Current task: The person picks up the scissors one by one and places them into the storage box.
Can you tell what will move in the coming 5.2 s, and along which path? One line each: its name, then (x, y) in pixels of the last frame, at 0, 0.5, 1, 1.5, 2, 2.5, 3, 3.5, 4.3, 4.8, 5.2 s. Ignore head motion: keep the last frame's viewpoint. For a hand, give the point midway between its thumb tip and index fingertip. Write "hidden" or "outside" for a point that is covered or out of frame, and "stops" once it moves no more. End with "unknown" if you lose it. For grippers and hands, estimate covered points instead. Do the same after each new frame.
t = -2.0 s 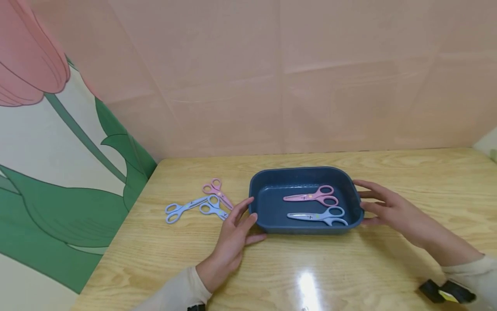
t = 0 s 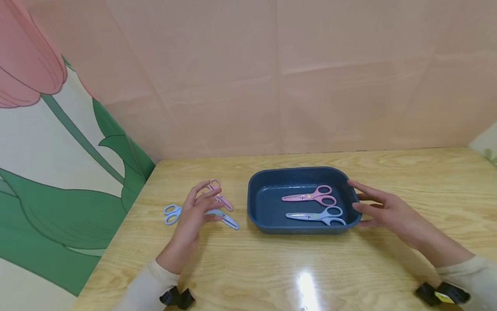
light blue scissors: (178, 212) (178, 212) (178, 212) (183, 209) (183, 211) (183, 211) (182, 210) (179, 206) (180, 204) stops
left hand: (222, 190) (192, 187) (189, 201) (182, 213) (182, 219) (181, 220) (178, 217) (175, 212) (175, 207) (179, 201) (179, 205)

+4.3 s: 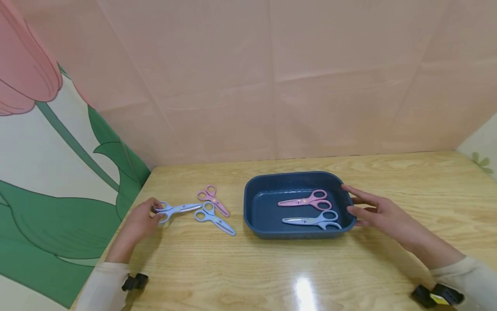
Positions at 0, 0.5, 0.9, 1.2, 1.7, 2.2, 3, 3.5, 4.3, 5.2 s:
light blue scissors: (176, 209) (178, 206) (178, 207) (178, 206) (177, 206) (176, 204) (182, 204) (192, 205) (216, 199) (246, 202)
left hand: (171, 213) (175, 207) (175, 211) (175, 210) (174, 211) (174, 208) (180, 208) (188, 208) (211, 202) (242, 204)

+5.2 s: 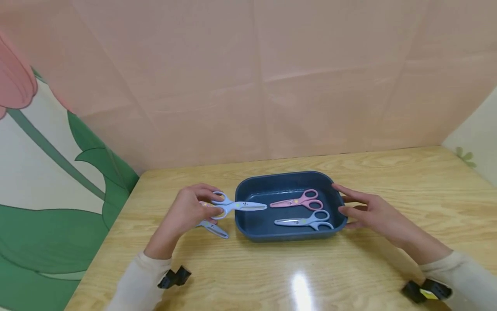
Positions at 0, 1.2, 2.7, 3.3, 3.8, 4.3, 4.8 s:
light blue scissors: (237, 206) (263, 219) (276, 219) (278, 220) stops
left hand: (233, 208) (261, 219) (272, 218) (275, 221) stops

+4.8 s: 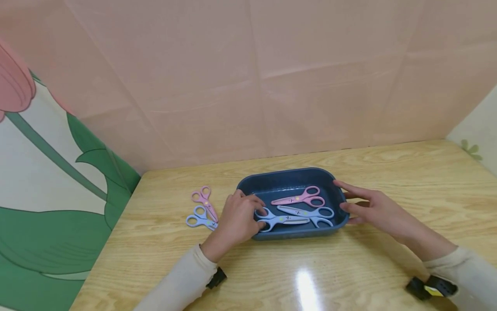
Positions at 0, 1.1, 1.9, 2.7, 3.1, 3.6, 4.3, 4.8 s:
left hand: (275, 221) (258, 202) (220, 193) (215, 209) (209, 212) (206, 220) stops

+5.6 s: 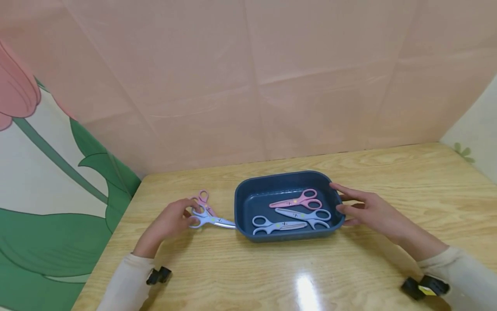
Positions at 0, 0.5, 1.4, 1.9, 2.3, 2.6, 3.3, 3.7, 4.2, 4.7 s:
light blue scissors: (210, 219) (213, 218) (214, 216) (214, 215) (214, 215) (213, 213) (209, 209) (204, 206) (198, 203) (200, 202)
left hand: (207, 218) (211, 217) (214, 216) (215, 213) (214, 212) (213, 211) (208, 211) (201, 207) stops

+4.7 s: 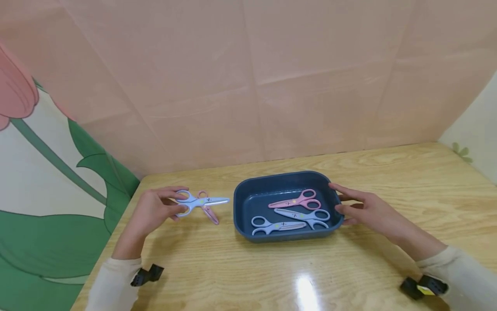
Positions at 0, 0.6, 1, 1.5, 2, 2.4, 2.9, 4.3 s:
light blue scissors: (199, 202) (216, 201) (227, 200) (238, 194) (244, 194) (248, 197) (255, 197) (267, 195)
left hand: (197, 204) (214, 203) (226, 201) (237, 196) (244, 197) (247, 198) (254, 198) (265, 198)

